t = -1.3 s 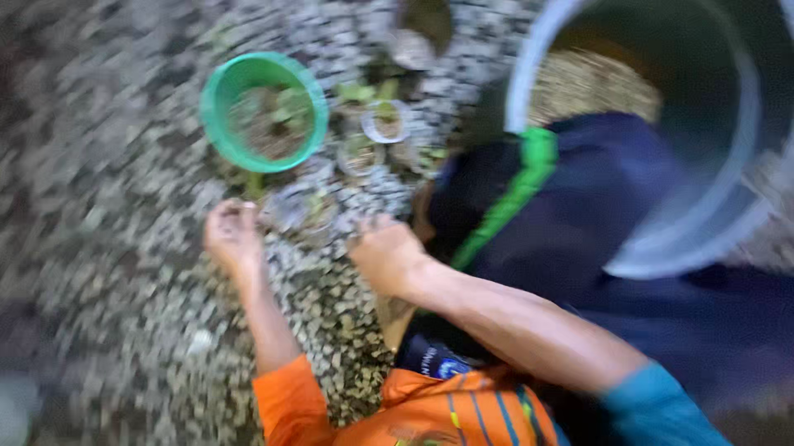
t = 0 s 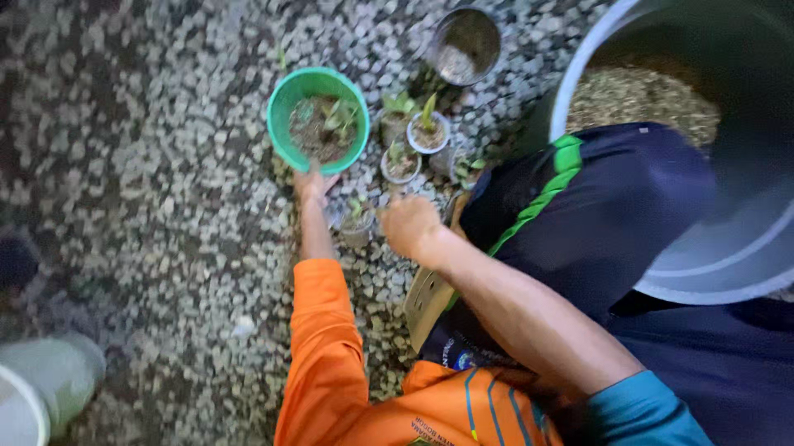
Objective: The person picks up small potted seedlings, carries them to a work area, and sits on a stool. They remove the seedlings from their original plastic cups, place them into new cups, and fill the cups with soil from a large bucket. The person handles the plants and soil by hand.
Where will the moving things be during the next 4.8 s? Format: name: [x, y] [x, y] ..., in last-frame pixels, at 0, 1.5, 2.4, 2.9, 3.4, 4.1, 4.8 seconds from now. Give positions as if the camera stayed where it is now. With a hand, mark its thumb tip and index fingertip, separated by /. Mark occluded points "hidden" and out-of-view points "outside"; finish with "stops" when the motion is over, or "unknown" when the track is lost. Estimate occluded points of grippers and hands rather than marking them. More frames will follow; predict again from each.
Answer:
green plastic basket: [318, 120] outside [397, 16] [293, 136] stops
clear plastic cup: hidden hidden [334, 204] [334, 204] [323, 209] [329, 235] outside
seedling with pale leaves: [337, 115] outside outside [303, 131] stops
long leafy green seedling: hidden hidden hidden [318, 188] [316, 193] [322, 208] outside
left hand: [312, 148]/[301, 146] [721, 47]/outside [329, 42]/[331, 29] [302, 180]/[281, 185] [334, 216]/[321, 209] [333, 250]/[331, 243] [690, 126]/[763, 101]
right hand: [391, 225]/[388, 216] outside [492, 59]/[476, 40] [449, 126]/[447, 123] [435, 152]/[431, 140] [431, 164]/[424, 145] outside

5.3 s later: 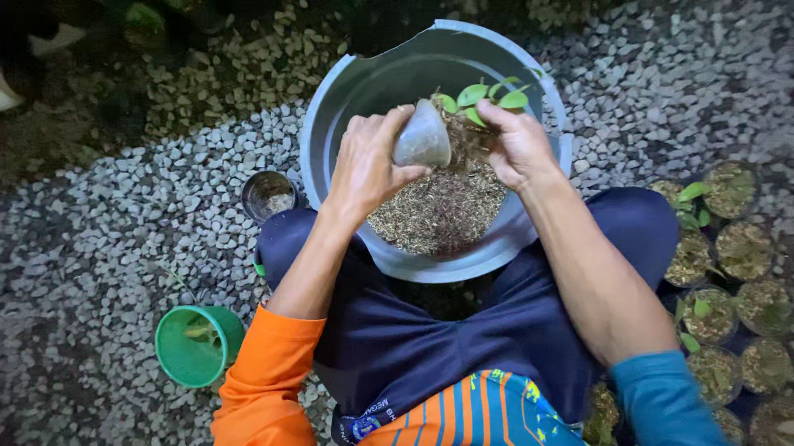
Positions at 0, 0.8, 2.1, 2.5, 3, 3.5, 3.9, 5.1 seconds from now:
clear plastic cup: [423, 138] [352, 92] [266, 358] [243, 350] stops
clear plastic cup: [272, 348] [272, 348] [272, 348] [285, 337] [232, 328] [314, 126] [422, 127] [249, 88]
long leafy green seedling: [478, 102] [528, 85] [202, 284] [215, 289] stops
seedling with pinkish leaves: [258, 339] [258, 339] [258, 339] [277, 329] [233, 309] [343, 103] [468, 111] hidden
left hand: [423, 179]/[409, 110] [360, 101]/[323, 53] [253, 377]/[268, 373] [325, 330]/[290, 342] [279, 311]/[236, 321] [351, 167]/[286, 91] [420, 166]/[418, 93] [226, 113]/[237, 95]
right hand: [481, 102]/[474, 98] [521, 81]/[522, 80] [206, 282]/[199, 274] [253, 254]/[246, 253] [239, 277]/[237, 261] [383, 84]/[386, 68] [488, 99]/[499, 86] unknown

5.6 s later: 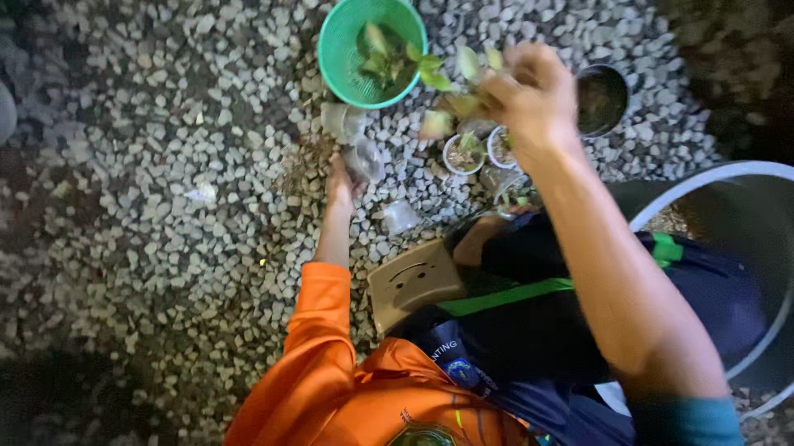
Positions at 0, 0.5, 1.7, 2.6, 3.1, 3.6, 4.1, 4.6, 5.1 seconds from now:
clear plastic cup: [464, 154] [464, 154] outside outside [605, 130] [361, 197] stops
clear plastic cup: [472, 131] [472, 131] [472, 131] [472, 131] [472, 131] [472, 131] [472, 131] [466, 129] [698, 180]
seedling with pinkish leaves: [462, 94] [364, 61] stops
small green seedling: [469, 144] [469, 144] outside [763, 405] [627, 257] [482, 98] [375, 82] [375, 82] hidden
bushy green seedling: [487, 114] [487, 114] [487, 114] [487, 114] [487, 114] [487, 114] [487, 114] [482, 117] [727, 164]
left hand: [331, 144]/[354, 151] [419, 170]/[415, 157] [767, 420]/outside [725, 370]/outside [566, 121]/[561, 117] [333, 188]/[325, 187] [439, 176]/[438, 166] [473, 145]/[452, 108] [643, 197]/[674, 143]
right hand: [488, 69]/[502, 55] [527, 89]/[531, 81] outside [758, 415]/[750, 406] outside [503, 97]/[495, 98] [565, 79]/[565, 69] [646, 106]/[660, 90] [720, 272]/[769, 250]

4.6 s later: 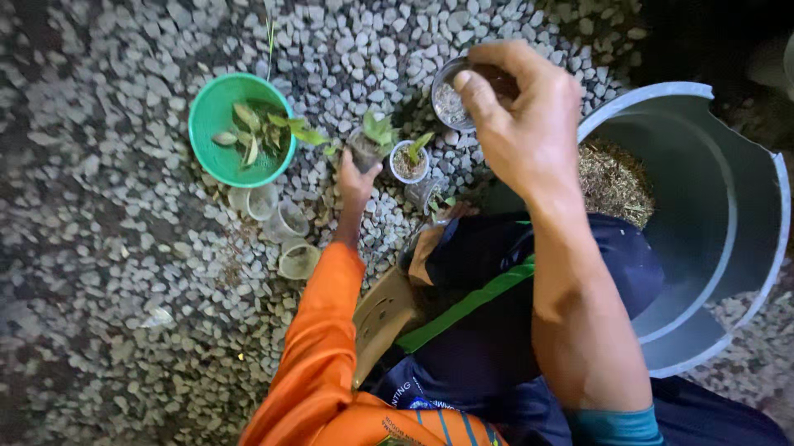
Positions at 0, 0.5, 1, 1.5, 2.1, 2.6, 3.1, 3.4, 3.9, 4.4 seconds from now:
clear plastic cup: [366, 147] [558, 140] outside outside outside outside [479, 125] [293, 223] [254, 234] [247, 236]
bushy green seedling: [377, 129] [575, 101] outside [737, 296] [756, 294] [738, 287] [763, 93] [366, 54] [244, 141] [244, 141]
left hand: [385, 156]/[349, 131] [521, 158]/[516, 98] [757, 311]/outside [734, 273]/outside [720, 266]/[782, 217] [751, 272]/[792, 205] [455, 146]/[452, 121] [321, 243]/[299, 219] [268, 251]/[234, 227] [381, 164]/[365, 158]
right hand: [465, 78]/[473, 57] [605, 212]/[637, 172] [789, 309]/[791, 292] [744, 311]/[757, 307] [766, 316]/[777, 309] [762, 311]/[768, 304] outside/[786, 145] [400, 60]/[405, 45] [374, 120]/[371, 98] [462, 145]/[471, 108]

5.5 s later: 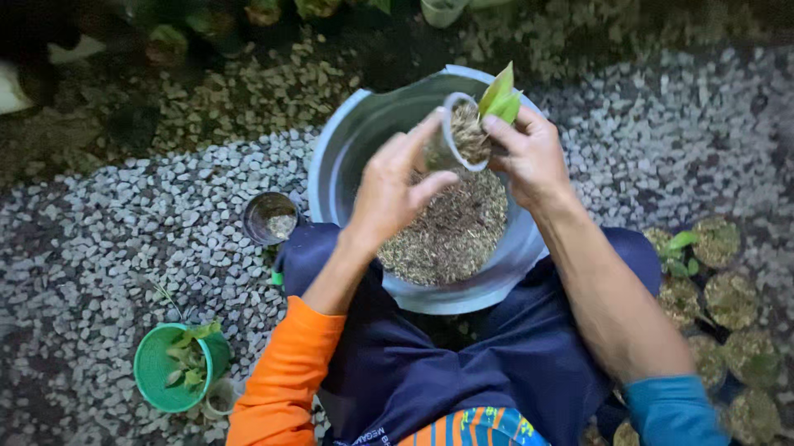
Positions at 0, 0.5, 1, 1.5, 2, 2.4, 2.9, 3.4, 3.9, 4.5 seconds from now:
clear plastic cup: [455, 136] [433, 142] [417, 151] [410, 162] [246, 103] [249, 394] outside outside stops
clear plastic cup: [289, 281] [289, 281] [289, 281] [289, 281] [289, 281] [289, 281] [289, 281] [289, 281] [293, 281] [277, 181]
seedling with pointed yellow-green leaves: [498, 99] [498, 117] [511, 124] [514, 122] [476, 48] [214, 230] [170, 331] [170, 331] hidden hidden
small seedling with long stem: [311, 273] [311, 273] [311, 273] [311, 273] [311, 273] [311, 273] [311, 273] [311, 273] [302, 270] [307, 174]
left hand: [450, 179]/[428, 108] [432, 185]/[421, 106] [424, 169]/[402, 120] [415, 179]/[398, 131] [249, 149]/[249, 129] [273, 392]/[262, 392] outside [300, 322]/[281, 306] [317, 287]/[292, 271] [312, 210]/[280, 168]
right hand: [484, 119]/[477, 107] [494, 127]/[493, 117] [502, 140]/[501, 136] [504, 140]/[504, 134] [459, 87]/[451, 71] [176, 271]/[185, 265] [212, 274]/[206, 262] [230, 244]/[221, 230] [226, 249]/[220, 230] [364, 164]/[357, 147]

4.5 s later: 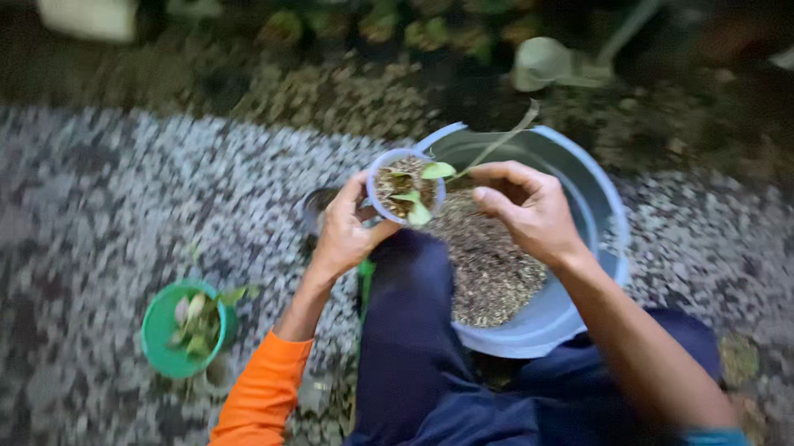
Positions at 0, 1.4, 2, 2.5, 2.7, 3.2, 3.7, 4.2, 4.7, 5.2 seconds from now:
clear plastic cup: [404, 187] [534, 187] [407, 119] [252, 402] [235, 422] [271, 355] [305, 324] [287, 314] [296, 281] [295, 294]
clear plastic cup: [324, 368] [324, 368] [324, 368] [324, 368] [324, 368] [330, 365] [335, 363] [331, 331] [316, 283] [313, 306]
small seedling with long stem: [424, 188] [576, 200] [593, 188] [458, 164] [310, 186] [203, 319] [203, 319] hidden hidden hidden
left hand: [403, 223]/[387, 176] [493, 209]/[493, 161] [382, 144]/[361, 120] [234, 419]/[246, 414] [234, 442]/[240, 440] [317, 372]/[293, 359] [347, 370]/[328, 353] [315, 335]/[313, 330] [352, 286]/[317, 292] [314, 320]/[293, 305]
right hand: [478, 195]/[472, 178] [592, 199]/[594, 195] [604, 185]/[603, 178] [437, 173]/[431, 165] [309, 204]/[303, 197] [285, 367]/[269, 326] [331, 325]/[321, 310] [317, 326]/[304, 308] [318, 260]/[317, 254] [315, 274]/[314, 267]

